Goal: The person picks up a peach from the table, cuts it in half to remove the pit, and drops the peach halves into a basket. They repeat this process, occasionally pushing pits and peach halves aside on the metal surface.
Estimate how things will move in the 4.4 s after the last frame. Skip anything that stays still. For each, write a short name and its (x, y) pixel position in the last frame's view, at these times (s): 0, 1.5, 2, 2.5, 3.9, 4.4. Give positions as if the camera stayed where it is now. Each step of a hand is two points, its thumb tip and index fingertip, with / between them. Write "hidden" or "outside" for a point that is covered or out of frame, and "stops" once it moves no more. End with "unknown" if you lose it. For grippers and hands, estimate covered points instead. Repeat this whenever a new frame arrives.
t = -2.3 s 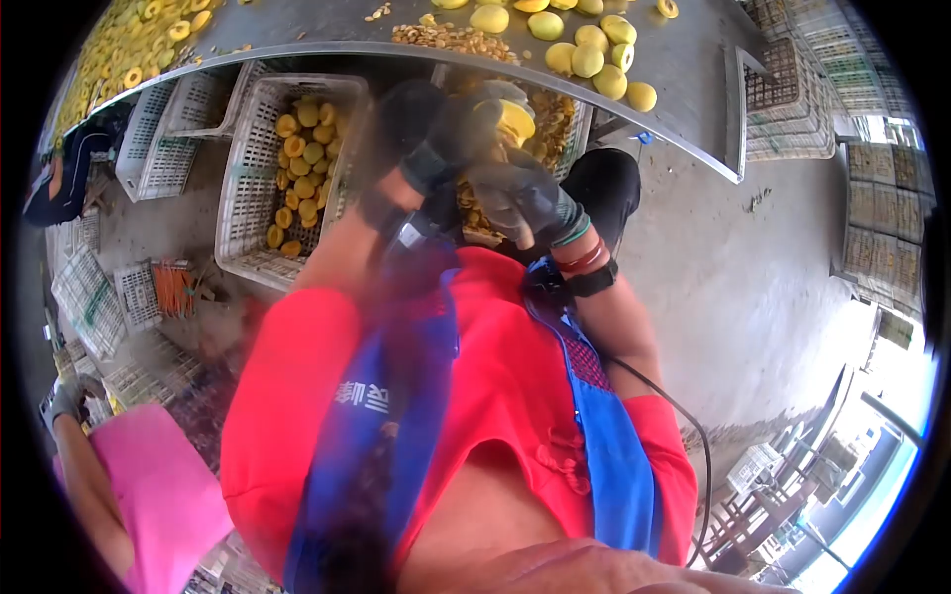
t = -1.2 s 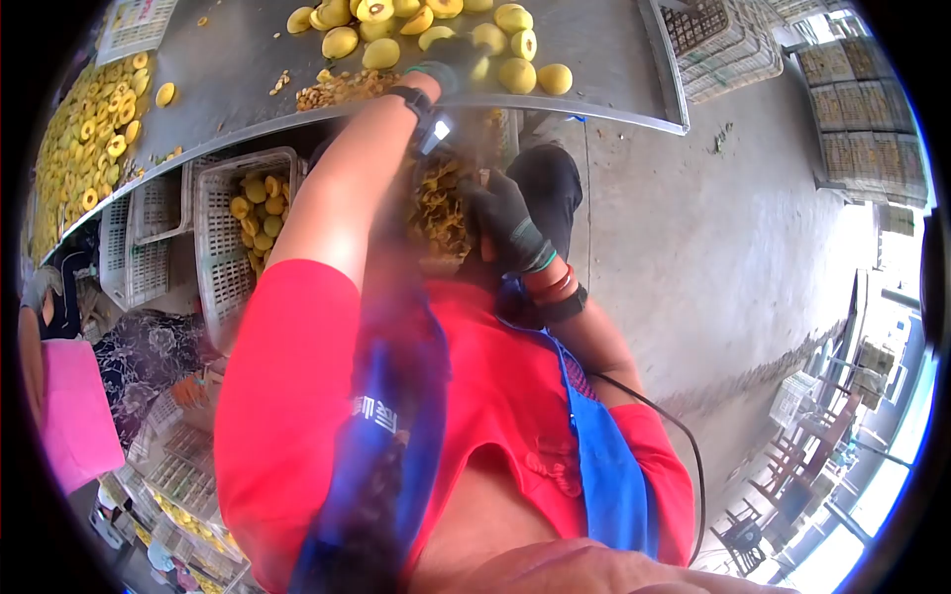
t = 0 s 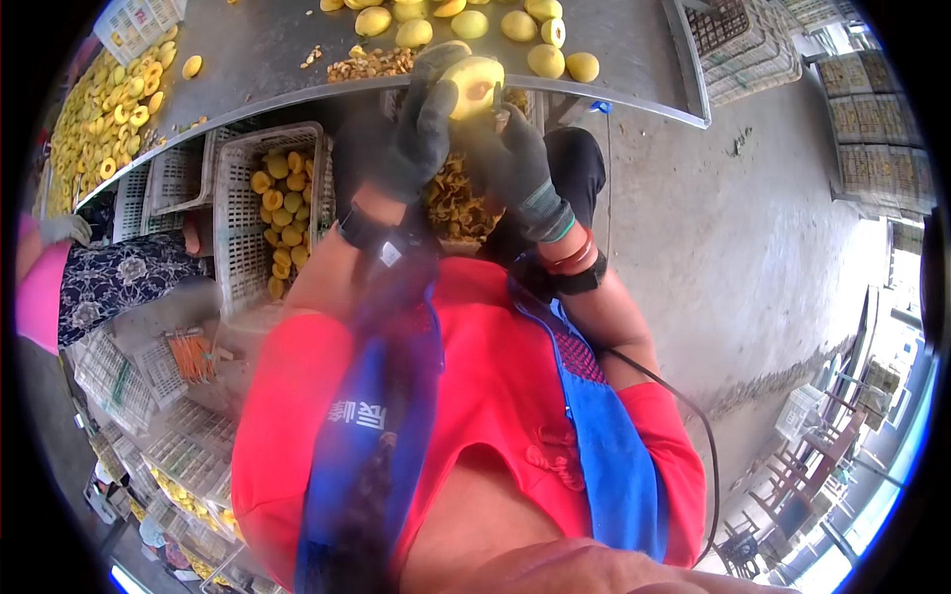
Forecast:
small pitting knife: (498, 113) (480, 133) (472, 144) (467, 143) (449, 156) (477, 146)
pale yellow peach half: (471, 86) (462, 97) (456, 106) (455, 107) hidden hidden
yellow peach half: (432, 54) (432, 54) (432, 54) (432, 54) (432, 54) (465, 45)
left hand: (450, 88)/(459, 53) (474, 118)/(460, 74) (461, 116)/(455, 80) (456, 115)/(454, 84) (329, 81)/(303, 72) (470, 58)/(457, 34)
right hand: (473, 130)/(474, 129) (462, 148)/(454, 140) (459, 164)/(451, 162) (449, 165)/(450, 174) (439, 173)/(448, 183) (466, 165)/(467, 171)

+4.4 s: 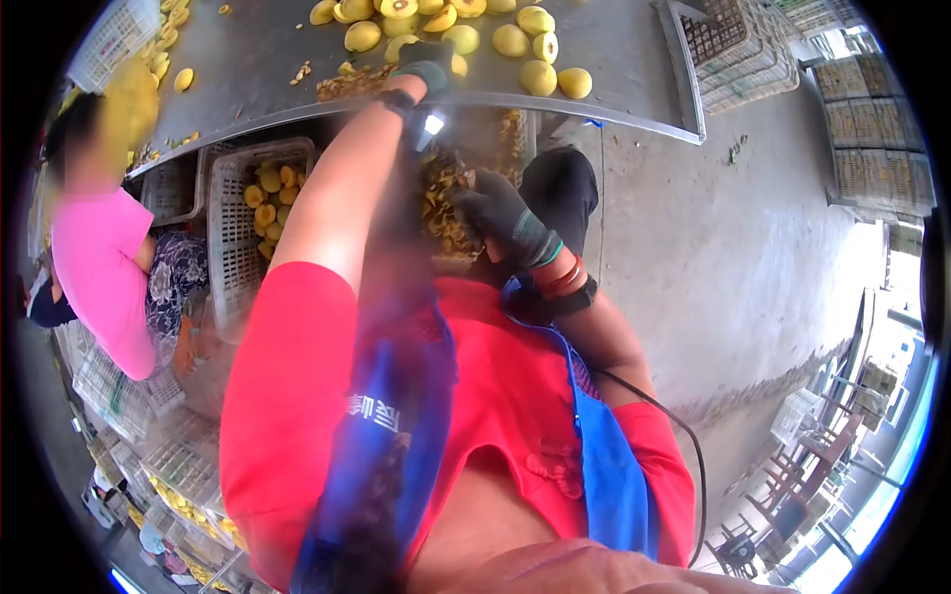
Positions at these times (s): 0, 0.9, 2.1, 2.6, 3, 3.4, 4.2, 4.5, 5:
small pitting knife: (464, 175) (465, 134) (453, 147) (447, 152) (441, 166) (420, 191) (444, 185) (459, 161) (467, 136)
yellow peach half: (453, 65) (433, 127) (419, 124) (416, 127) (418, 138) (335, 126) hidden hidden hidden
yellow peach half: (400, 48) (400, 48) (400, 48) (400, 48) (400, 48) (400, 48) (409, 43) (408, 48) (439, 122)
left hand: (460, 75)/(447, 50) (417, 133)/(438, 97) (399, 120)/(410, 86) (406, 125)/(410, 89) (414, 135)/(421, 98) (318, 115)/(322, 94) (423, 50)/(398, 31) (392, 54)/(400, 39) (399, 113)/(416, 93)
right hand: (453, 195)/(454, 200) (445, 168)/(458, 154) (433, 168)/(441, 153) (428, 170)/(429, 163) (422, 184)/(420, 195) (416, 222)/(421, 228) (432, 204)/(439, 208) (446, 176)/(460, 171) (451, 163)/(465, 145)

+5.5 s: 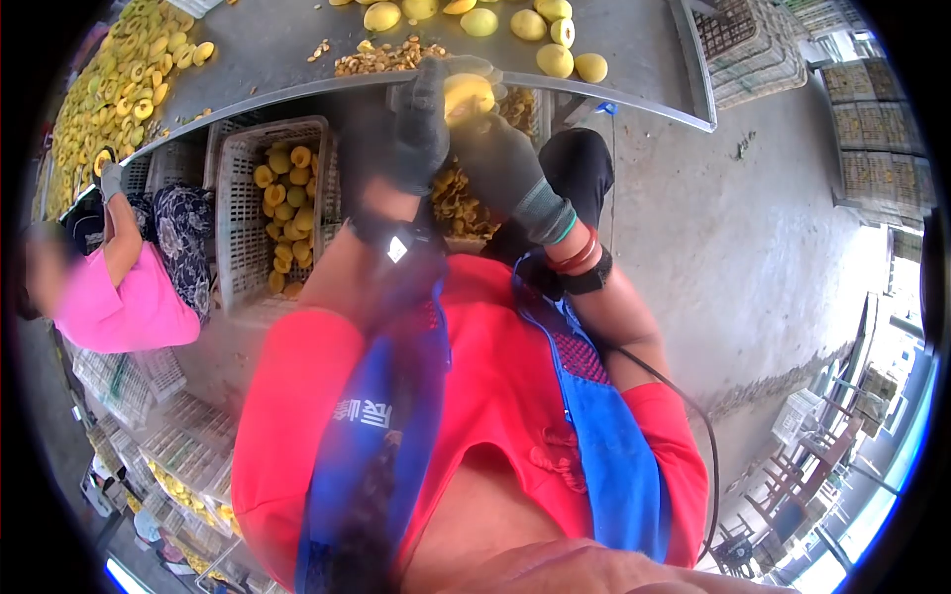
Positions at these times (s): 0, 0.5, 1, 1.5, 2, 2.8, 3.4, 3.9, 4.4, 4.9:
small pitting knife: (481, 116) (471, 131) (457, 152) (460, 168) (463, 149) (512, 129) (493, 111) (494, 119) stops
yellow peach half: (467, 98) (463, 105) (486, 123) (482, 138) hidden hidden hidden hidden hidden hidden
greenish-yellow peach half: (478, 22) (478, 22) (478, 22) (478, 22) (478, 22) (489, 22) (474, 84) stops
left hand: (434, 69)/(471, 68) (422, 81)/(457, 81) (450, 101)/(483, 110) (457, 93)/(490, 120) (272, 83)/(253, 84) (499, 37)/(488, 24) (468, 91)/(474, 53) (471, 95)/(477, 67) (458, 97)/(463, 62) (458, 97)/(467, 63)
right hand: (459, 147)/(457, 128) (456, 160)/(457, 147) (450, 164)/(459, 156) (453, 200)/(448, 199) (450, 176)/(455, 178) (499, 139)/(501, 144) (480, 129)/(484, 134) (476, 130)/(471, 137) (474, 129)/(461, 134) (475, 130)/(466, 147)

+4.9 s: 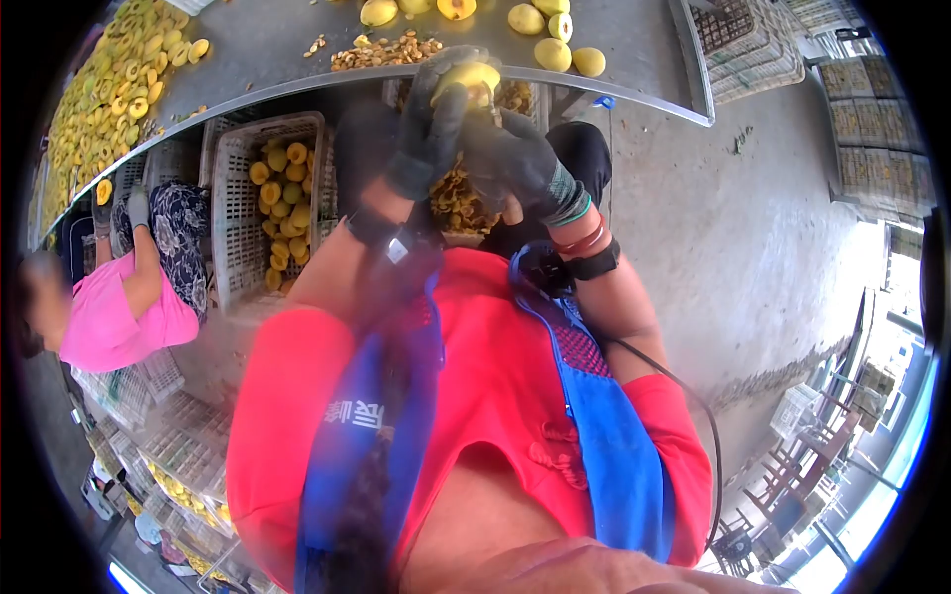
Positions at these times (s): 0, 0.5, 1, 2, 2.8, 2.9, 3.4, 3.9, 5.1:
small pitting knife: (495, 116) (485, 123) (471, 130) (459, 157) (496, 126) (503, 113) (501, 101) (490, 121) (548, 136)
greenish-yellow peach half: (470, 83) (467, 91) (454, 102) hidden hidden hidden hidden hidden hidden
orange-yellow peach half: (456, 6) (456, 6) (456, 6) (456, 6) (479, 6) (486, 12) (480, 72) (481, 85) hidden
left hand: (458, 89)/(467, 56) (467, 99)/(468, 65) (457, 107)/(459, 77) (279, 88)/(258, 86) (484, 8)/outside (486, 12)/outside (475, 70)/(476, 48) (476, 86)/(477, 59) (560, 58)/(543, 45)
right hand: (475, 123)/(466, 140) (465, 133)/(462, 150) (454, 149)/(456, 161) (448, 173)/(459, 182) (481, 136)/(493, 135) (486, 124)/(504, 112) (477, 126)/(495, 118) (469, 144)/(471, 148) (532, 139)/(538, 138)

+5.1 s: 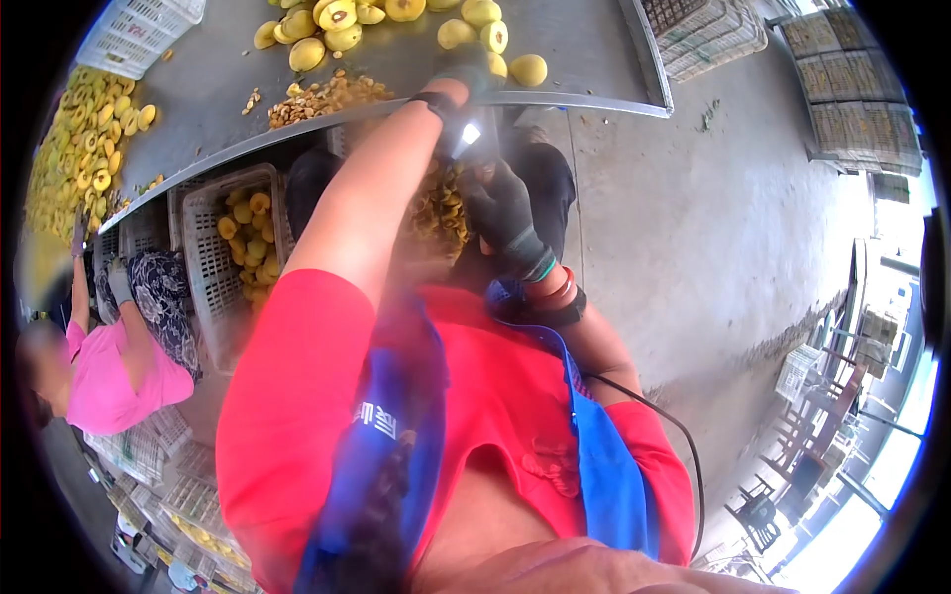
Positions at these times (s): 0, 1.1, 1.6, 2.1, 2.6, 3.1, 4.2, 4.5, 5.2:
small pitting knife: (483, 172) (429, 166) (401, 192) (397, 190) (396, 225) (386, 200) (450, 160) (420, 173) (406, 175)
yellow peach half: (492, 67) (397, 161) (389, 169) (386, 172) (396, 200) (237, 178) hidden hidden hidden
yellow peach half: hidden hidden hidden hidden hidden hidden (450, 53) (389, 109) (386, 155)
left hand: (497, 72)/(479, 60) (367, 151)/(389, 120) (348, 140)/(402, 132) (337, 153)/(383, 129) (372, 176)/(412, 165) (223, 168)/(210, 166) (453, 63)/(440, 37) (381, 114)/(386, 103) (358, 160)/(374, 126)
right hand: (465, 179)/(473, 176) (412, 195)/(424, 177) (391, 220)/(390, 209) (388, 217)/(384, 201) (393, 258)/(395, 257) (378, 233)/(383, 220) (433, 182)/(442, 175) (410, 196)/(415, 187) (389, 202)/(392, 202)

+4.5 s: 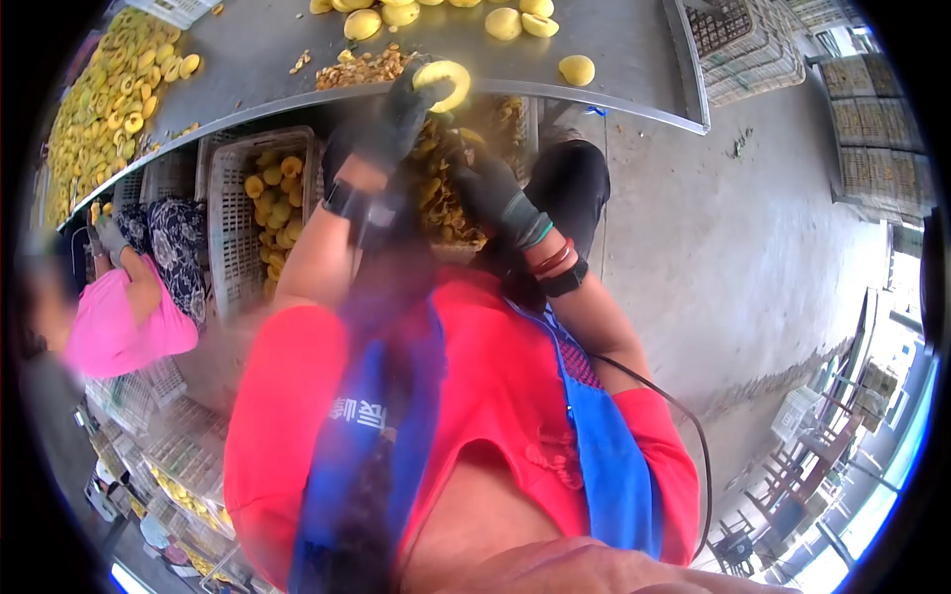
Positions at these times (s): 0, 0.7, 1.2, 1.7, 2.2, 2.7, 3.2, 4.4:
small pitting knife: (465, 148) (456, 144) (463, 151) (456, 174) (450, 181) (428, 180) (472, 162) (473, 132)
yellow peach half: (441, 85) (438, 122) (449, 118) (452, 144) (458, 151) (349, 122) hidden hidden
yellow peach half: (502, 22) (502, 22) (502, 22) (502, 22) (502, 22) (502, 22) (502, 22) (446, 106)
left hand: (434, 88)/(439, 78) (411, 122)/(429, 93) (451, 139)/(444, 105) (439, 145)/(463, 115) (435, 136)/(463, 123) (335, 113)/(338, 94) (389, 52)/(368, 30) (419, 90)/(436, 68)
right hand: (452, 168)/(458, 162) (436, 166)/(437, 168) (443, 164)/(441, 164) (440, 193)/(439, 204) (436, 204)/(434, 206) (428, 206)/(439, 187) (454, 181)/(468, 168) (449, 158)/(452, 157)

